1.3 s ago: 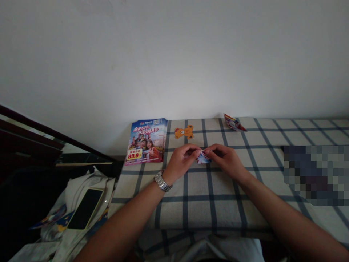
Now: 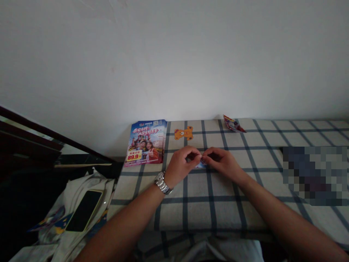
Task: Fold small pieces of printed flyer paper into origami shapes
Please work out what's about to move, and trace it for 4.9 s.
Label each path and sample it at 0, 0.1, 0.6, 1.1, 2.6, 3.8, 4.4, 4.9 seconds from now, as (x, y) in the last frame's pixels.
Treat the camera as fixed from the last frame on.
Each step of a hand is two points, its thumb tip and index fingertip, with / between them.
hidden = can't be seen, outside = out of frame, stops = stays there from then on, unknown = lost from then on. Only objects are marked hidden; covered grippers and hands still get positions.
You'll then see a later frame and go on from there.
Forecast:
small folded flyer paper origami: (201, 164) (200, 163) (202, 158) (201, 161) (202, 159) stops

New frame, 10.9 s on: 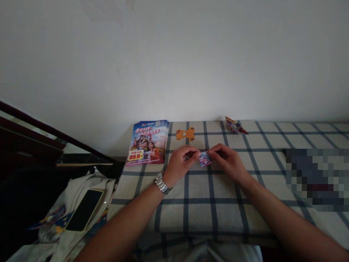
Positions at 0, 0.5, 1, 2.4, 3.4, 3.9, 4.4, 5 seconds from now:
small folded flyer paper origami: (204, 159) (203, 160) (203, 161) (203, 159) (200, 152) stops
left hand: (202, 154)/(201, 156) (200, 153)/(199, 156) (203, 154)/(201, 157) (203, 158)/(202, 156) (193, 150)/(193, 149) (193, 151)/(197, 150) (194, 155)/(198, 153) (194, 155)/(200, 153)
right hand: (210, 153)/(210, 155) (208, 154)/(209, 156) (206, 157)/(206, 159) (206, 158)/(205, 157) (212, 151)/(211, 150) (213, 152)/(209, 148) (212, 156)/(205, 154) (210, 156)/(206, 154)

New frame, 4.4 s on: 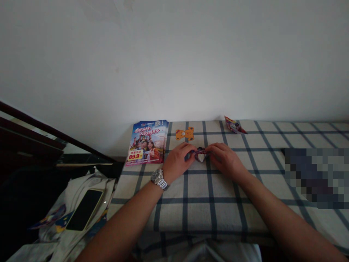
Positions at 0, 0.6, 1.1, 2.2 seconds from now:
left hand: (193, 154)/(197, 153) (193, 155)/(200, 153) (199, 163)/(200, 155) (197, 162)/(201, 156)
right hand: (212, 156)/(205, 154) (210, 156)/(205, 154) (211, 155)/(207, 153) (207, 162)/(203, 155)

